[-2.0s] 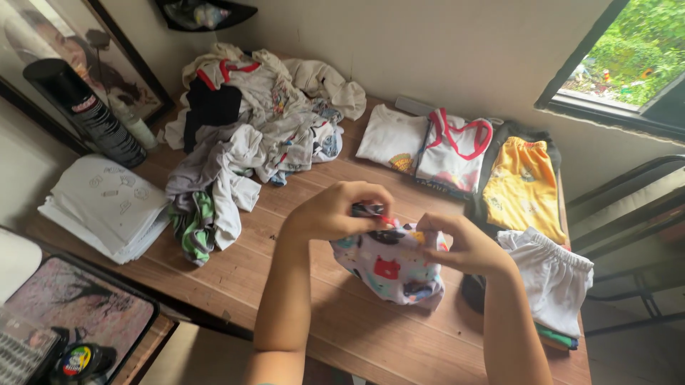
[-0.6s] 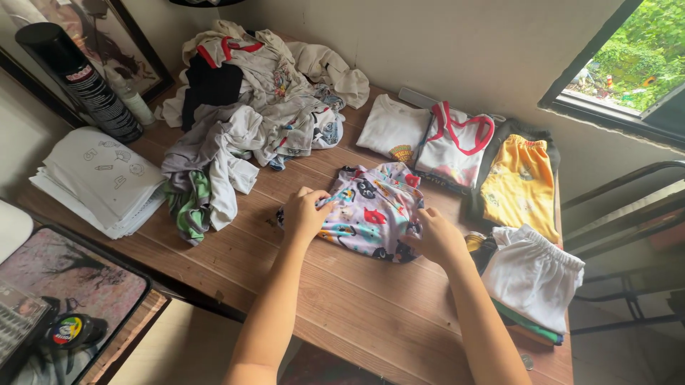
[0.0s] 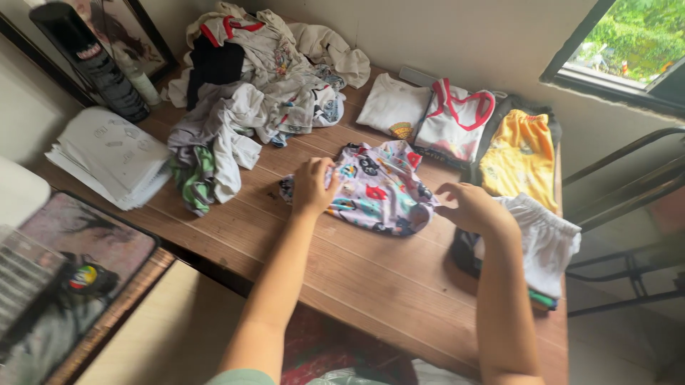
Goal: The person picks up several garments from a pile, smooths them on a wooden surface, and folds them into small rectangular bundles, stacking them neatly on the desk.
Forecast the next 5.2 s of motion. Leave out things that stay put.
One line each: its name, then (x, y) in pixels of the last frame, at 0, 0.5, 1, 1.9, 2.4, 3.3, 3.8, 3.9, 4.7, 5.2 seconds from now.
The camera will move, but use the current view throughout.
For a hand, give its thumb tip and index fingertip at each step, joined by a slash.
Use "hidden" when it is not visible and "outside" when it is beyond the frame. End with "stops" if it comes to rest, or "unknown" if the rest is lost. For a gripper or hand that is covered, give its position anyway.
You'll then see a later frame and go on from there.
lavender cat-print child's shirt: (375, 189) (373, 191) (365, 188) (359, 138) (366, 134) (365, 149) (363, 159) (363, 161) (355, 164) (367, 174)
left hand: (337, 173)/(332, 165) (339, 181)/(334, 177) (341, 192)/(335, 185) (286, 118)/(275, 100) (289, 86)/(288, 84) (354, 132)/(353, 108) (355, 126)/(352, 120) (356, 131)/(354, 128) (329, 150)/(339, 143) (344, 165)/(354, 140)
right hand: (438, 212)/(438, 194) (405, 216)/(399, 196) (396, 203)/(393, 191) (429, 101)/(426, 97) (471, 106)/(473, 106) (387, 134)/(391, 126) (381, 130)/(381, 134) (376, 140)/(378, 146) (389, 169)/(396, 163) (402, 202)/(412, 202)

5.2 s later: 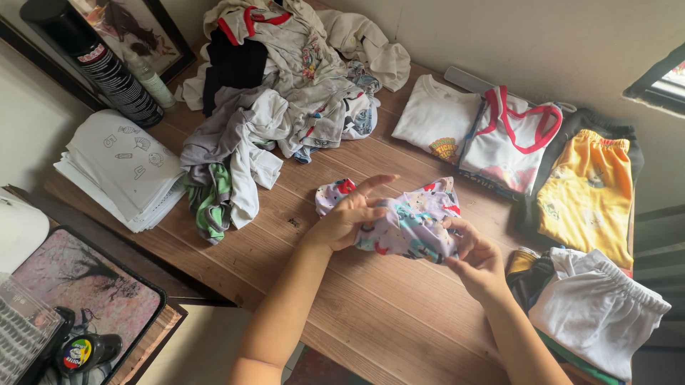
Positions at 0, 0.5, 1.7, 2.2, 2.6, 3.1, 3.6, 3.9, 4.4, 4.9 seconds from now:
lavender cat-print child's shirt: (407, 222) (409, 221) (416, 226) (419, 231) (416, 228) (427, 221) (439, 246) (434, 229) (422, 259) (409, 256)
left hand: (381, 214)/(393, 177) (385, 208)/(394, 189) (411, 259)/(421, 215) (412, 265)/(431, 223) (394, 269)/(427, 198) (398, 223)/(399, 179) (381, 255)/(391, 235) (434, 282)/(442, 275) (380, 254)/(423, 237) (400, 213)/(401, 207)
right hand: (448, 260)/(461, 260) (441, 250)/(453, 257) (446, 249)/(441, 246) (476, 226)/(461, 222) (474, 235)/(467, 226) (488, 233)/(487, 220) (512, 247)/(504, 230) (439, 286)/(429, 260) (505, 219)/(496, 212) (450, 248)/(465, 245)

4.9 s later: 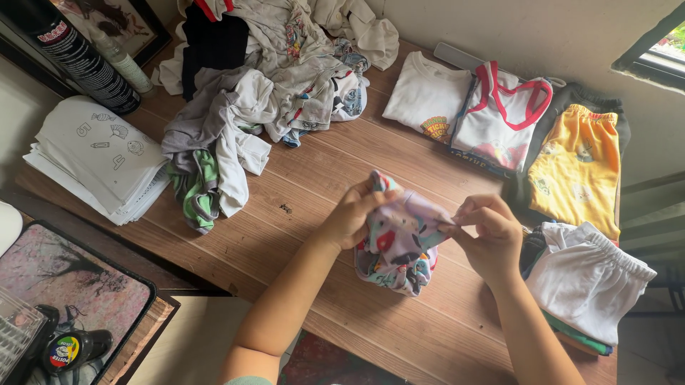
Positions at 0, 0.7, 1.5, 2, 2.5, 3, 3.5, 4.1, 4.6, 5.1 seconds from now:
lavender cat-print child's shirt: (401, 237) (409, 224) (418, 229) (400, 231) (412, 215) (412, 213) (438, 198) (421, 96) (359, 262) (314, 266)
left hand: (391, 195)/(392, 188) (401, 237)/(414, 193) (402, 252)/(412, 214) (384, 252)/(413, 213) (384, 195)/(390, 183) (385, 197)/(376, 182) (395, 150)/(399, 125) outside (320, 110)/(329, 116) (269, 177)/(270, 182)
right hand: (442, 228)/(457, 224) (461, 224)/(459, 221) (487, 228)/(497, 217) (450, 223)/(449, 195) (493, 205)/(500, 180) (495, 208)/(502, 191) (565, 150)/(564, 131) outside (468, 151)/(412, 159) (413, 346)/(399, 319)

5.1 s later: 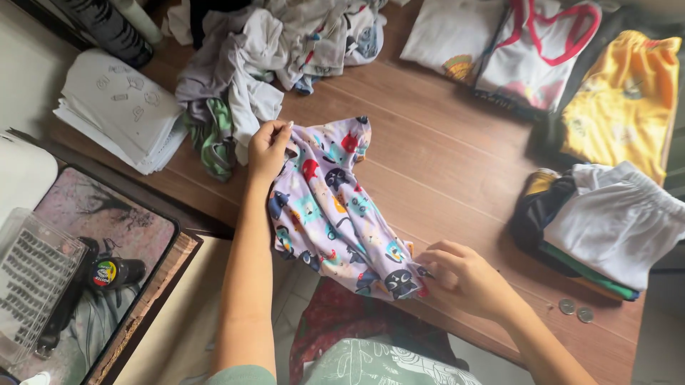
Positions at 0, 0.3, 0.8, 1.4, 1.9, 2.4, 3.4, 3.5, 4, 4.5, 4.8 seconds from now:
lavender cat-print child's shirt: (334, 212) (334, 209) (337, 206) (454, 84) (484, 29) (504, 54) (471, 112) (470, 107) (482, 72) (452, 69) (419, 101)
left hand: (289, 128)/(291, 132) (292, 129)/(293, 135) (291, 124)/(292, 129) outside outside (292, 11)/(295, 3) (266, 21)/(262, 2) (277, 23)/outside (286, 37)/outside outside (273, 130)/(274, 124)
right hand: (429, 285)/(416, 260) (431, 297)/(419, 264) (444, 258)/(437, 243) outside outside outside outside outside outside (650, 4)/outside (583, 130)/(587, 129)

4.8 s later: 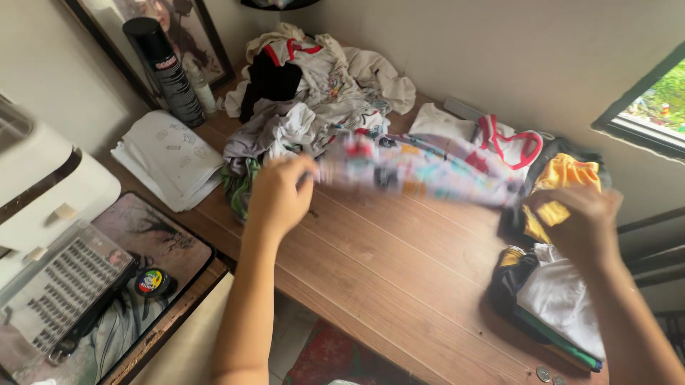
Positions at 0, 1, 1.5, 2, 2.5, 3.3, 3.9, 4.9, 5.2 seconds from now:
lavender cat-print child's shirt: (417, 171) (394, 232) (397, 232) (399, 232) (387, 233) (395, 235) (395, 237) (397, 236) (390, 248)
left hand: (308, 178)/(311, 173) (326, 225)/(325, 205) (328, 228)/(325, 219) (328, 227)/(330, 219) (313, 209)/(319, 206) (342, 176)/(334, 175) (345, 184)/(332, 182) (345, 176)/(339, 166) (331, 220)/(333, 197)
right hand: (533, 207)/(535, 206) (429, 271)/(427, 249) (355, 248)/(365, 227) (357, 236)/(359, 226) (413, 218)/(412, 205) (465, 192)/(471, 196) (478, 194)/(480, 189) (471, 204)/(471, 190) (481, 235)/(476, 227)

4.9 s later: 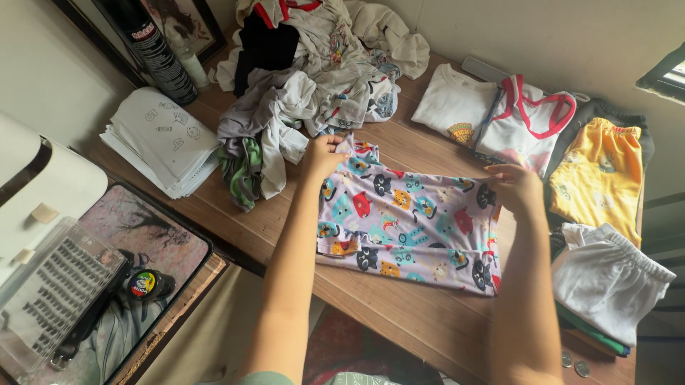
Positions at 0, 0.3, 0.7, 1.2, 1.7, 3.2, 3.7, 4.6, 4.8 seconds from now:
lavender cat-print child's shirt: (407, 222) (400, 240) (405, 246) (405, 248) (402, 247) (401, 243) (408, 250) (396, 241) (390, 242)
left hand: (349, 159)/(341, 147) (335, 211)/(335, 187) (318, 245)/(324, 239) (325, 243)/(333, 230) (320, 251)/(334, 244) (375, 253)/(375, 215) (379, 251)/(377, 218) (383, 235)/(370, 196) (372, 240)/(355, 197)
right hand: (490, 185)/(489, 169) (502, 223)/(497, 214) (496, 260)/(485, 252) (362, 233)/(356, 209) (364, 244)/(364, 231) (429, 263)/(420, 251) (468, 255)/(494, 228) (427, 247)/(430, 225) (417, 255)/(417, 235)

